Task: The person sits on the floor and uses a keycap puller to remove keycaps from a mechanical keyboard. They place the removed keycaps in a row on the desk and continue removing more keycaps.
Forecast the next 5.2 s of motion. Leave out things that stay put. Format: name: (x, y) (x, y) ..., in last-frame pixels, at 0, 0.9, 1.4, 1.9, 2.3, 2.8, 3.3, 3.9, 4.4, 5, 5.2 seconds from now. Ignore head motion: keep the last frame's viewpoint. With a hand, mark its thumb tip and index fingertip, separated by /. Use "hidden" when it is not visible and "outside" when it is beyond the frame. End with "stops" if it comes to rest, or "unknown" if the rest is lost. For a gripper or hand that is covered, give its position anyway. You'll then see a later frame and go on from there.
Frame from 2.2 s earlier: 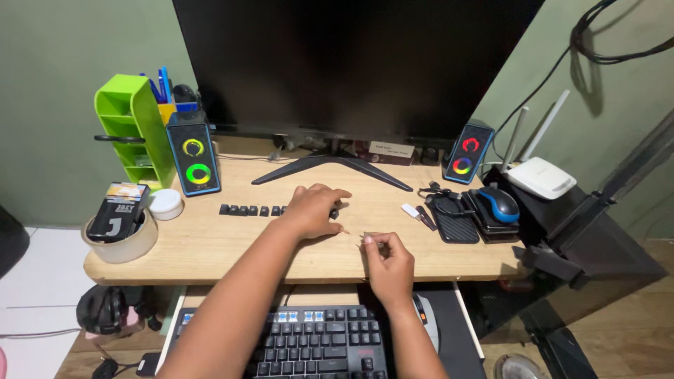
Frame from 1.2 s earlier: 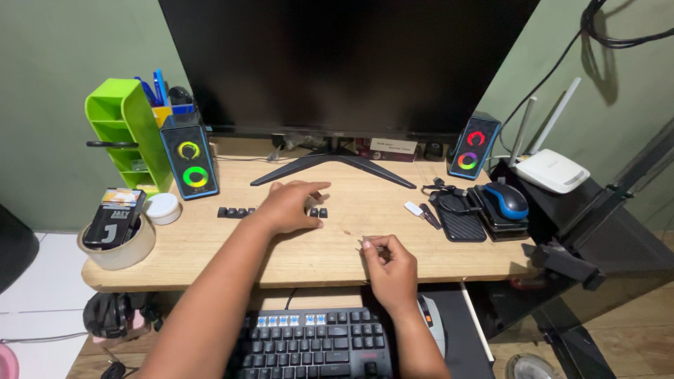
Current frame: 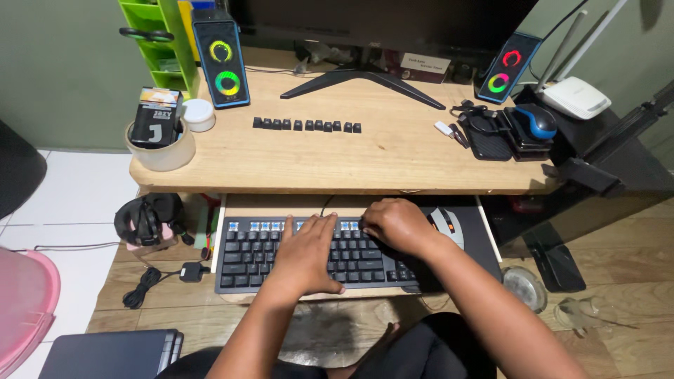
metal keycap puller: hidden hidden hidden (397, 154) (394, 151) (400, 147) (399, 148) (408, 140) (405, 137) (410, 146) (392, 217)
black keycap: hidden hidden hidden (391, 154) (389, 151) (394, 145) (386, 135) (378, 122) (373, 124) (370, 129) (370, 129)
left hand: (338, 293)/(330, 214) (338, 294)/(331, 214) (337, 295)/(330, 215) (384, 205)/(376, 175) (398, 175)/(387, 148) (391, 149)/(394, 142) (383, 135)/(387, 125) (376, 120)/(380, 103) (374, 129)/(379, 120) (380, 170)/(379, 148) (371, 279)/(363, 207)
right hand: (366, 231)/(369, 224) (371, 233)/(368, 224) (371, 227)/(370, 216) (396, 159)/(398, 158) (395, 160)/(399, 158) (401, 155)/(403, 153) (400, 155)/(404, 154) (412, 143)/(412, 144) (409, 140)/(409, 141) (414, 148)/(416, 145) (397, 220)/(401, 214)

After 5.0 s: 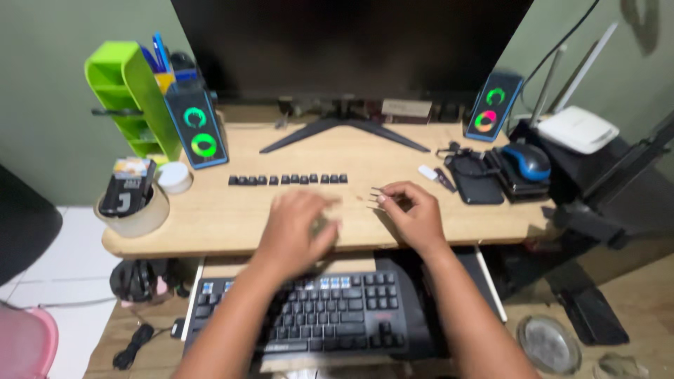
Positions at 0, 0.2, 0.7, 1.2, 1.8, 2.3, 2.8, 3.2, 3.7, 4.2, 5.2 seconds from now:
metal keycap puller: (377, 196) (356, 276) hidden hidden hidden hidden (359, 250) (389, 209) (402, 196) (400, 198) (384, 262)
black keycap: (356, 280) hidden hidden hidden hidden hidden (350, 253) (346, 230) (359, 174) (356, 175) (352, 171)
left hand: (335, 229)/(335, 204) (329, 352)/(320, 269) (314, 362)/(311, 272) (317, 366)/(312, 272) (319, 370)/(313, 273) (314, 367)/(309, 273) (348, 267)/(344, 249) (348, 238)/(348, 226) (366, 184)/(354, 172) (352, 184)/(354, 175) (351, 350)/(344, 266)
right hand: (381, 198)/(384, 194) (361, 280)/(366, 273) (353, 287)/(352, 282) (355, 282)/(354, 278) (358, 289)/(350, 279) (351, 285)/(354, 275) (361, 257)/(369, 255) (393, 211)/(394, 211) (407, 201)/(409, 200) (406, 201)/(406, 201) (389, 264)/(394, 257)

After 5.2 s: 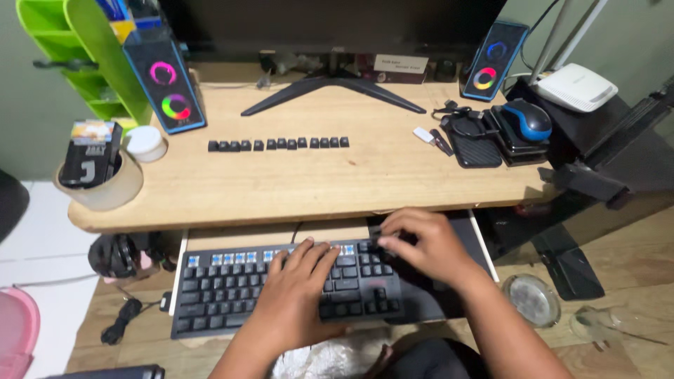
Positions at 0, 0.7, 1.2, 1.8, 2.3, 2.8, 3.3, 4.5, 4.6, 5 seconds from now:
metal keycap puller: (378, 240) (360, 250) hidden hidden hidden hidden (376, 249) hidden hidden hidden
left hand: (345, 329)/(338, 245) (336, 335)/(341, 251) (339, 337)/(354, 252) (342, 337)/(345, 249) stops
right hand: (384, 243)/(389, 235) (365, 263)/(366, 255) (373, 263)/(369, 256) (383, 262)/(369, 256) (384, 267)/(376, 261) (379, 256)/(364, 249) (397, 260)/(380, 252) (398, 261)/(383, 257) (397, 263)/(382, 259) (387, 265)/(377, 262)

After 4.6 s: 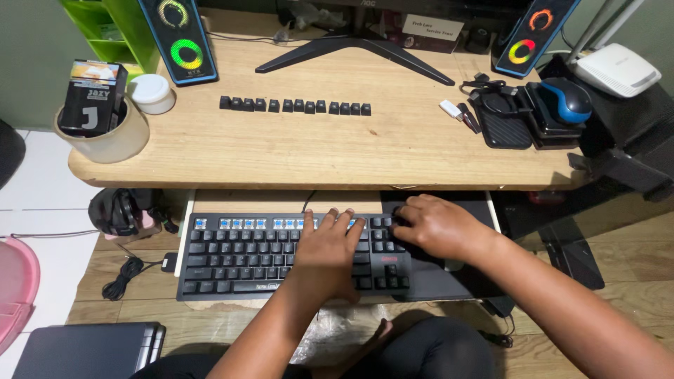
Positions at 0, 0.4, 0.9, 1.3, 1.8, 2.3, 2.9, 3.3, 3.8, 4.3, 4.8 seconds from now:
metal keycap puller: hidden hidden hidden hidden hidden hidden (389, 215) (434, 143) (436, 143) (434, 142) (419, 206)
black keycap: (376, 222) (376, 222) hidden hidden hidden hidden (380, 223) (387, 124) (386, 115) stops
left hand: (352, 302)/(360, 219) (351, 301)/(358, 220) (355, 303)/(359, 217) (354, 301)/(359, 217) (355, 302)/(355, 213) (356, 297)/(356, 211) (387, 235)/(385, 219) (400, 133)/(392, 122) (387, 128)/(397, 96) (380, 116)/(381, 104) (379, 277)/(369, 222)
right hand: (412, 233)/(396, 228) (403, 235)/(392, 231) (389, 233)/(388, 222) (386, 231)/(388, 220) (381, 233)/(382, 220) (385, 236)/(391, 223) (394, 218)/(398, 217) (438, 145)/(441, 149) (438, 146)/(440, 149) (438, 145)/(439, 148) (426, 211)/(429, 206)

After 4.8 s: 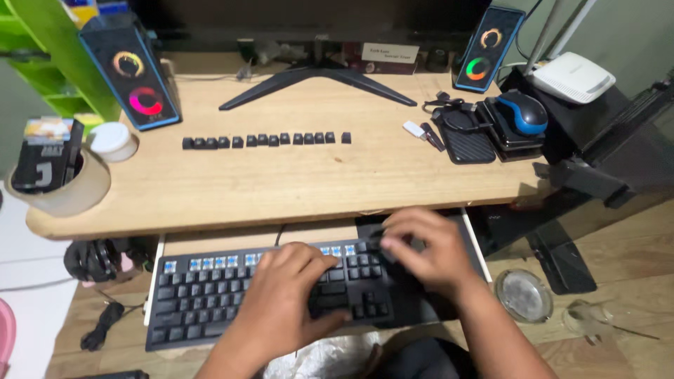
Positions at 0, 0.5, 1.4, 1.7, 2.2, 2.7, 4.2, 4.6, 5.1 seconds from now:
metal keycap puller: (381, 238) hidden hidden hidden (370, 246) (408, 225) (435, 234) hidden hidden
black keycap: (361, 247) hidden hidden hidden (362, 251) (363, 235) (358, 143) stops
left hand: (342, 315)/(330, 258) (331, 334)/(327, 246) (331, 338)/(323, 245) (332, 336)/(324, 246) (356, 291)/(339, 242) (368, 244)/(366, 229) (359, 163)/(351, 139) (325, 337)/(328, 244) (323, 339)/(319, 250)
right hand: (388, 243)/(391, 237) (363, 261)/(365, 253) (366, 265)/(370, 257) (359, 264)/(364, 256) (375, 249)/(378, 245) (419, 232)/(419, 229) (437, 241)/(440, 237) (373, 260)/(377, 254) (380, 260)/(375, 254)

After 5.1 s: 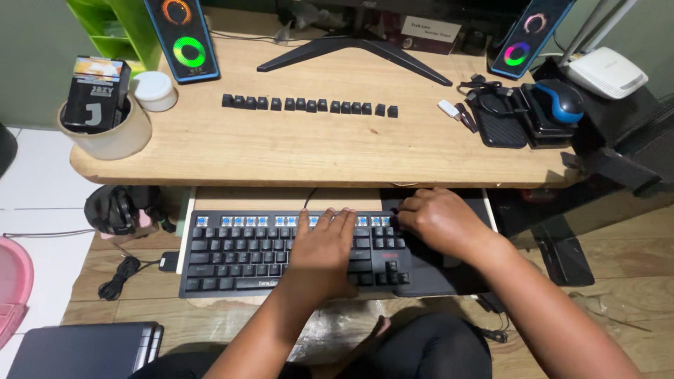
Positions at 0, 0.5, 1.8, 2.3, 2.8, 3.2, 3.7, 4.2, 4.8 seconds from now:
metal keycap puller: hidden hidden (409, 218) (456, 200) (482, 205) stops
black keycap: (380, 109) (380, 109) (380, 109) (380, 109) (382, 109) (383, 108) (384, 108) (384, 106) (393, 104)
black keycap: hidden hidden (398, 221) (425, 205) (410, 113) (409, 106) (404, 109) stops
left hand: (351, 294)/(350, 211) (354, 296)/(352, 211) (409, 226)/(411, 213) (446, 210)/(447, 192) (421, 123)/(405, 109) (414, 121)/(425, 86) (380, 120)/(398, 78) (391, 123)/(390, 99) (399, 122)/(396, 106)
right hand: (410, 225)/(405, 219) (410, 223)/(405, 219) (417, 222)/(416, 219) (459, 210)/(467, 212) (485, 216)/(493, 213) stops

